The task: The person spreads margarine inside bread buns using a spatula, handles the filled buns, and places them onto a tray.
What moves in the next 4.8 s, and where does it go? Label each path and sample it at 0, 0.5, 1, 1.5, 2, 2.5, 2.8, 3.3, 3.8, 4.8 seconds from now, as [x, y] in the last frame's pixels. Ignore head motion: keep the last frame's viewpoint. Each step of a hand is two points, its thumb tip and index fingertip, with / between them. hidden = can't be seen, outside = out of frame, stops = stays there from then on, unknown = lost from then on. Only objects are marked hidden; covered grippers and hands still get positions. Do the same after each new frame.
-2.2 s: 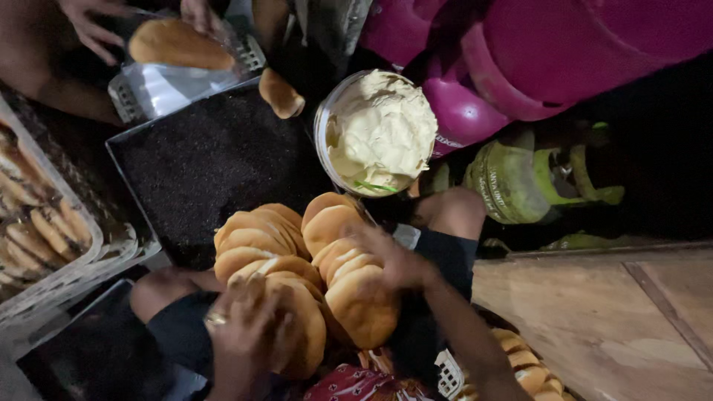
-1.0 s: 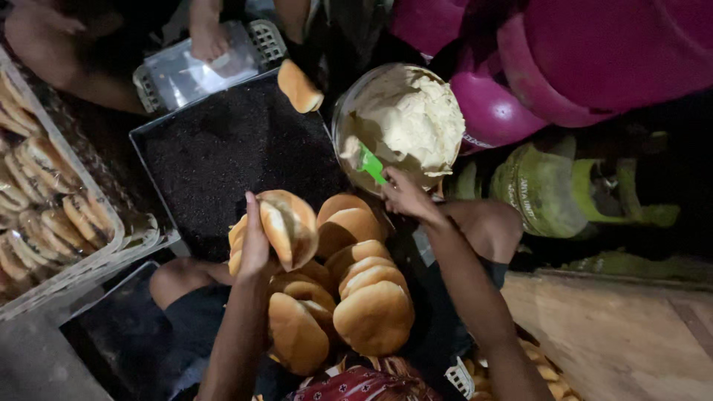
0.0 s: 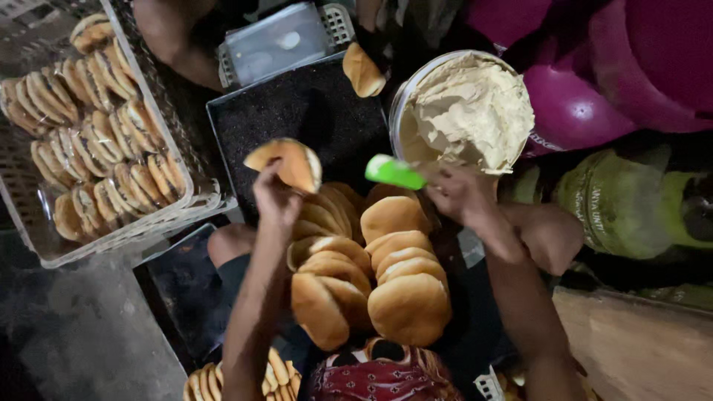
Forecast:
green plastic spatula: [396, 173] [414, 161] [433, 144] [428, 157] [410, 165] [362, 203] [373, 192] [407, 161] [424, 159] [420, 158]
golden folded bread bun: [286, 164] [285, 130] [335, 76] stops
golden folded bread bun: [319, 312] [319, 312] [319, 312] [302, 301] [318, 212] [323, 193] [296, 168] [287, 134] [312, 85] [312, 85]
golden folded bread bun: [343, 299] [343, 299] [343, 299] [343, 299] [343, 299] [343, 299] [343, 299] [343, 299] [343, 299] [281, 249]
left hand: [279, 163]/[281, 152] [301, 129]/[290, 115] [320, 169]/[309, 142] [324, 339]/[275, 265] [291, 185]/[326, 181] [312, 171]/[333, 172] [301, 171]/[307, 157] [303, 139]/[302, 121] [329, 149]/[310, 122] [301, 269]/[277, 216]
right hand: [424, 187]/[409, 170] [435, 178]/[435, 154] [444, 179]/[451, 160] [426, 180]/[438, 172] [427, 183]/[422, 176] [386, 210]/[375, 191] [402, 195]/[391, 175] [436, 175]/[430, 153] [438, 180]/[436, 161] [435, 180]/[430, 177]

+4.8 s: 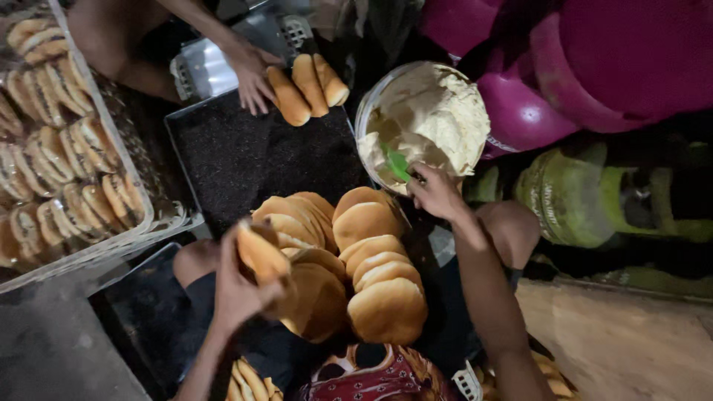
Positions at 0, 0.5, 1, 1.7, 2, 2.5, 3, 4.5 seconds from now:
green plastic spatula: [394, 162] [333, 204] [336, 203] [377, 171] [379, 171] [401, 119] [396, 161] [336, 201]
golden folded bread bun: [262, 256] [310, 227] [289, 186] [268, 149] [278, 99] [289, 96] stops
golden folded bread bun: [312, 301] [312, 301] [312, 301] [312, 301] [312, 301] [310, 291] [291, 273] [310, 202]
left hand: [284, 276]/[257, 225] [305, 202]/[316, 197] [303, 194]/[296, 177] [285, 149]/[272, 139] [298, 129]/[279, 114] [349, 322]/[337, 292] [317, 293]/[274, 222] [290, 182]/[315, 180]
right hand: [410, 181]/[406, 179] [361, 210]/[349, 191] [365, 203]/[349, 186] [406, 183]/[400, 161] [404, 184]/[402, 162] [399, 169]/[401, 153] [405, 178]/[402, 170] [367, 203]/[349, 183]

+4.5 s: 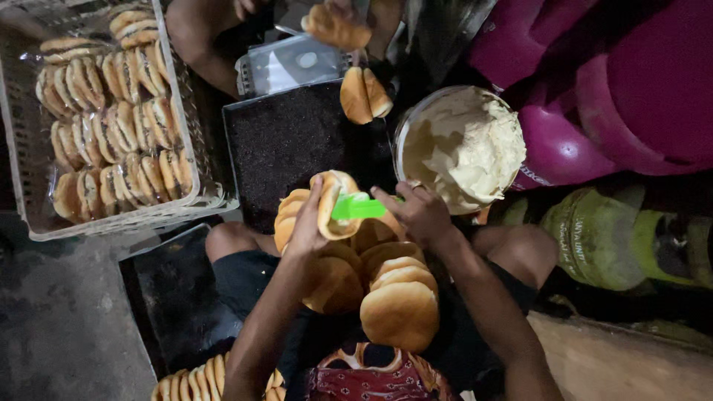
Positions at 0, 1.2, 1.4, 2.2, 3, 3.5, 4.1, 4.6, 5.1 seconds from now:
green plastic spatula: [359, 208] [401, 185] [429, 192] [430, 169] [359, 197] [363, 201] [400, 186] [412, 183] [413, 172]
golden folded bread bun: [336, 205] [322, 96] [371, 58] stops
golden folded bread bun: [330, 285] [330, 285] [330, 285] [331, 274] [347, 217] [328, 183] [303, 149] [329, 112] [334, 111]
left hand: [317, 184]/[340, 185] [325, 131]/[308, 110] [327, 180]/[313, 149] [332, 294]/[320, 239] [310, 176]/[347, 187] [326, 187]/[340, 178] [313, 154]/[313, 133] [334, 158]/[322, 133] [353, 281]/[331, 247]
right hand: [388, 215]/[374, 193] [427, 201]/[425, 180] [430, 205]/[434, 188] [435, 190]/[431, 185] [389, 208]/[382, 188] [393, 208]/[382, 186] [427, 201]/[421, 181] [428, 204]/[430, 187] [419, 199]/[423, 193]

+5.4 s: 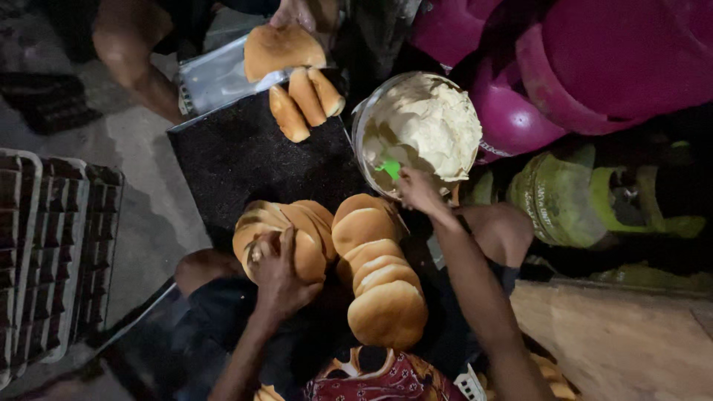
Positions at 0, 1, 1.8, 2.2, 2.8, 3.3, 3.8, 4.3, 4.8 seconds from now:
green plastic spatula: [389, 168] [331, 213] [360, 186] [372, 176] [385, 176] [345, 201] [331, 213] [371, 171] [372, 182]
golden folded bread bun: [284, 255] [284, 210] [263, 163] [252, 118] stops
golden folded bread bun: hidden [273, 270] [273, 270] [273, 270] [297, 271] [308, 239] [291, 210] [222, 171] [254, 180]
left hand: [315, 281]/[289, 229] [293, 208]/[307, 201] [273, 168]/[275, 150] [279, 146]/[260, 136] [320, 278]/[304, 251] [277, 217]/[315, 213] [288, 211]/[305, 201] [238, 174]/[221, 159] [265, 173]/[258, 162]
right hand: [396, 184]/[397, 184] [355, 218]/[342, 198] [388, 197]/[385, 182] [398, 192]/[396, 174] [390, 192]/[396, 197] [376, 210]/[370, 197] [355, 223]/[342, 204] [400, 188]/[389, 167] [399, 194]/[393, 174]

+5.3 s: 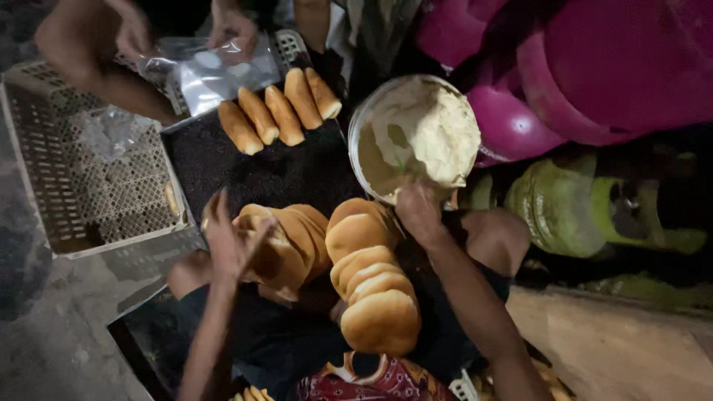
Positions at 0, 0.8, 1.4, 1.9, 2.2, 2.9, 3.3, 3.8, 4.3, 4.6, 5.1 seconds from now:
green plastic spatula: [405, 170] [385, 160] [326, 225] [350, 194] [369, 179] [378, 180] [387, 166] [347, 189] [332, 212] [347, 199] [364, 183]
golden folded bread bun: [267, 254] [273, 250] [288, 226] [252, 200] [245, 171] [237, 135] [132, 218] stops
golden folded bread bun: hidden hidden [248, 259] [248, 259] [248, 259] [248, 259] [269, 253] [285, 243] [277, 226] [232, 210] [252, 181]
left hand: [273, 221]/[223, 189] [275, 234]/[279, 222] [282, 197]/[303, 198] [253, 196]/[259, 184] [256, 178]/[243, 160] [256, 156]/[238, 145] [307, 266]/[262, 217] [268, 208]/[299, 198] [279, 211]/[297, 202] [241, 203]/[247, 189] [281, 178]/[273, 163]
right hand: [405, 193]/[408, 181] [394, 178]/[393, 172] [353, 228]/[341, 210] [382, 203]/[369, 187] [397, 191]/[386, 173] [402, 195]/[407, 189] [391, 190]/[396, 183] [374, 199]/[372, 189] [356, 217]/[341, 200] [376, 210]/[365, 195] [390, 192]/[383, 176]

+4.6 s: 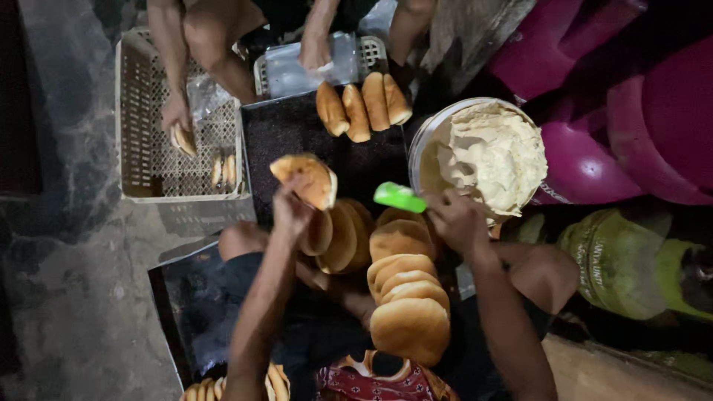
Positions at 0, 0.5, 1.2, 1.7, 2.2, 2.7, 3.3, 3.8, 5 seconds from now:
green plastic spatula: [399, 198] [418, 187] [450, 180] [439, 185] [374, 208] [376, 220] [415, 193] [446, 177] [375, 209]
golden folded bread bun: [306, 179] [319, 158] [204, 156] stops
golden folded bread bun: [313, 232] [313, 232] [322, 230] [278, 202] [359, 223] [328, 188] [314, 164] [303, 117] [302, 127]
golden folded bread bun: [338, 237] [338, 237] [338, 237] [338, 237] [338, 237] [338, 237] [338, 237] [338, 237] [358, 226]
left hand: [297, 179]/[303, 167] [333, 166]/[328, 150] [324, 242]/[310, 182] [284, 182]/[265, 177] [333, 179]/[367, 186] [339, 191]/[342, 178] [326, 166]/[321, 151] [322, 149]/[312, 137] [323, 193]/[357, 198]
right hand: [425, 216]/[418, 199] [443, 202]/[440, 184] [451, 213]/[453, 207] [449, 212]/[443, 198] [401, 216]/[395, 201] [409, 227]/[396, 208] [440, 209]/[435, 189] [458, 210]/[463, 198] [403, 221]/[399, 205]

